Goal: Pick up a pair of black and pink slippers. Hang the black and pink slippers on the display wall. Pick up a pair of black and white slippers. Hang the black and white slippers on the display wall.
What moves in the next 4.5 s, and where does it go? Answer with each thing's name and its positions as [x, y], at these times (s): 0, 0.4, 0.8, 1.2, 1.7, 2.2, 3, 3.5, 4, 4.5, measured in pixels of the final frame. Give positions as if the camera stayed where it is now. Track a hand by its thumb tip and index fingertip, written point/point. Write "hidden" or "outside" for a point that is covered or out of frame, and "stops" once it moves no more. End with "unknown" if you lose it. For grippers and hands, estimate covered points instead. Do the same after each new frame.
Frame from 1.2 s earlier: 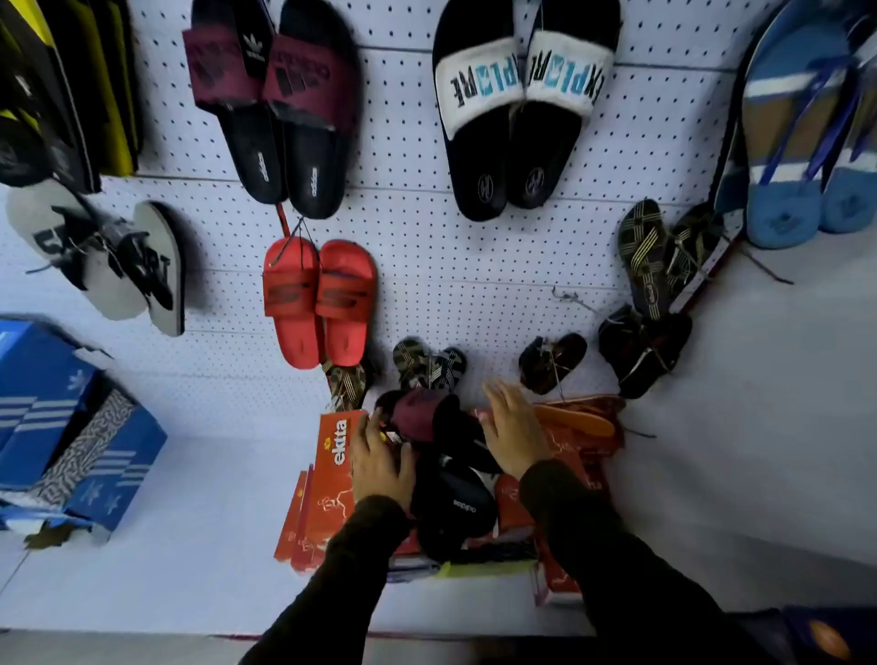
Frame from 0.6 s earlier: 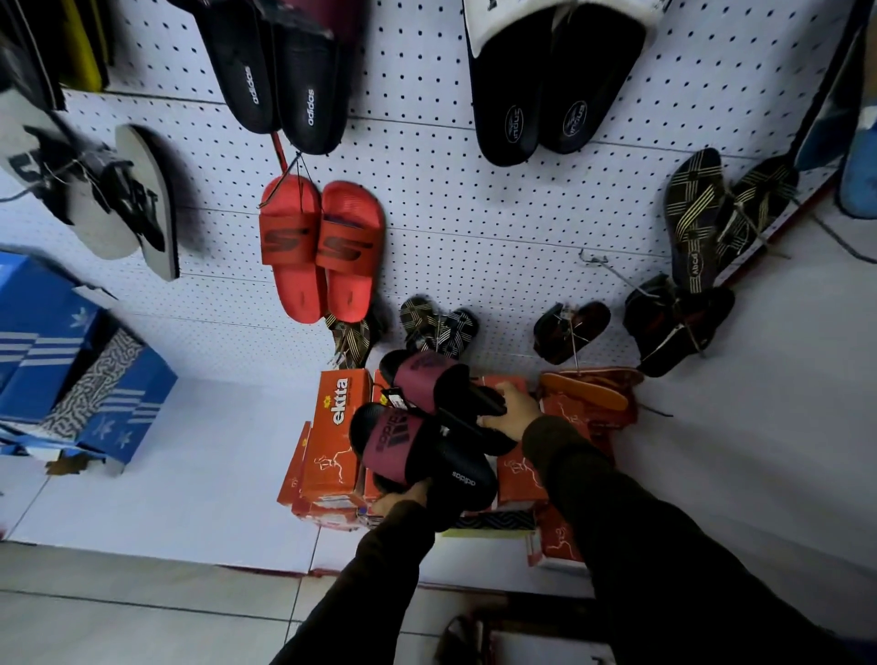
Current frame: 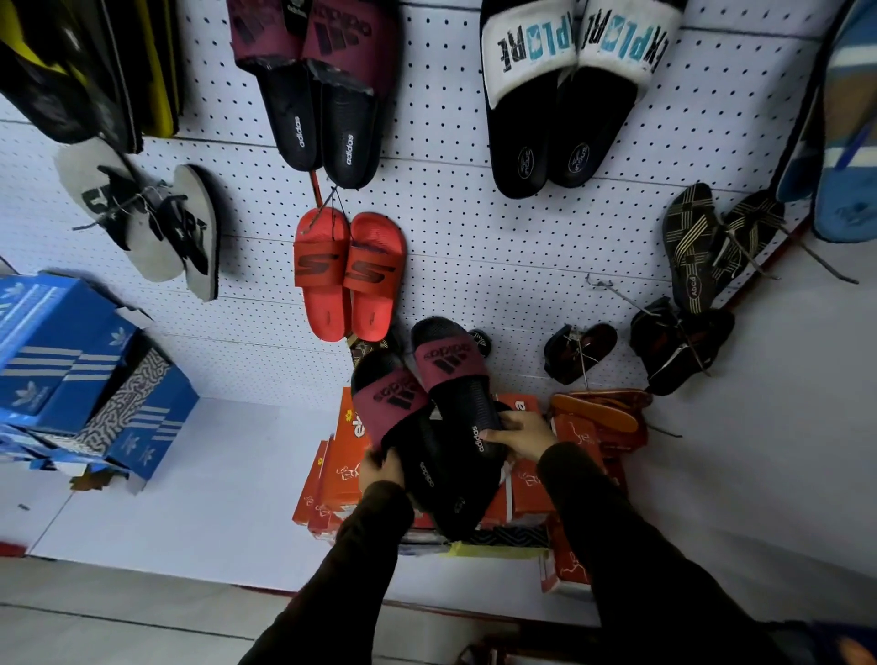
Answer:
pair of black and pink slides: [429, 409] [382, 300] [280, 129] outside [276, 98] [282, 84] stops
pair of black and white slides: hidden [389, 466] [389, 466] [389, 466] [389, 466] [389, 466] [463, 451] [482, 408] [541, 259] [657, 27]
left hand: [395, 453]/[391, 447] [328, 338]/[321, 326] [209, 191]/[199, 168] [141, 31]/[129, 19] [219, 138]/[211, 116] [335, 319]/[332, 308] [424, 471]/[413, 464] [438, 440]/[430, 426] [470, 311]/[454, 285] [530, 144]/[505, 121]
right hand: [483, 440]/[484, 428] [439, 355]/[449, 332] [365, 215]/[384, 185] [332, 114]/[351, 98] [340, 195]/[361, 179] [422, 347]/[426, 339] [481, 513]/[490, 500] [512, 466]/[521, 442] [579, 334]/[601, 301] [682, 170]/[707, 130]

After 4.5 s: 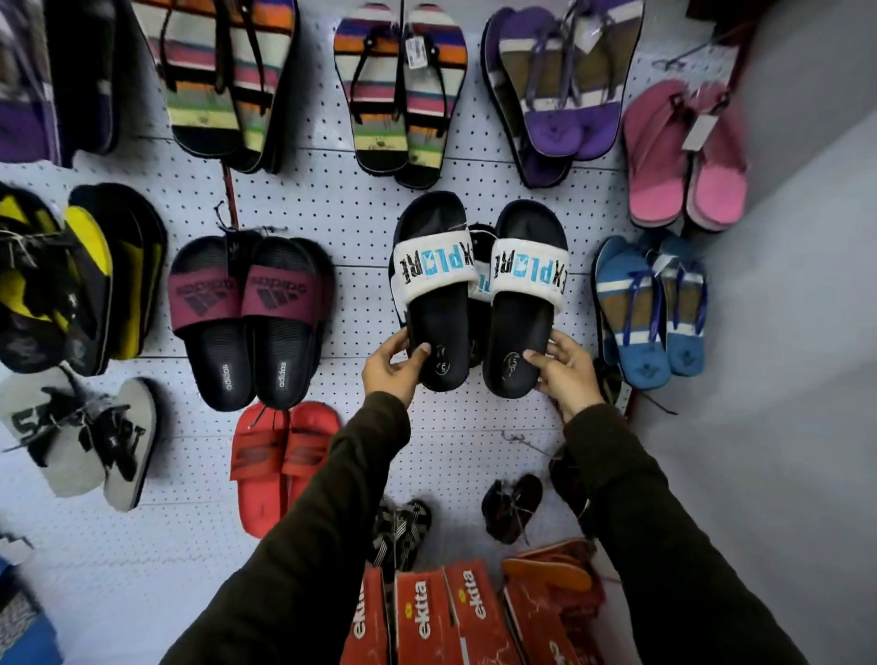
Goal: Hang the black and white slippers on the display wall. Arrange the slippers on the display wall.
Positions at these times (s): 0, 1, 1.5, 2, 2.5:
pair of black and white slides: [480, 293] [456, 302] [449, 303] [440, 304] [440, 304]
left hand: [426, 348]/[408, 333] [453, 320]/[442, 282] [399, 320]/[389, 281] [215, 329]/[205, 295] [235, 336]/[226, 300]
right hand: [527, 355]/[536, 330] [479, 325]/[490, 287] [453, 314]/[473, 283] [264, 331]/[269, 292] [264, 335]/[276, 295]

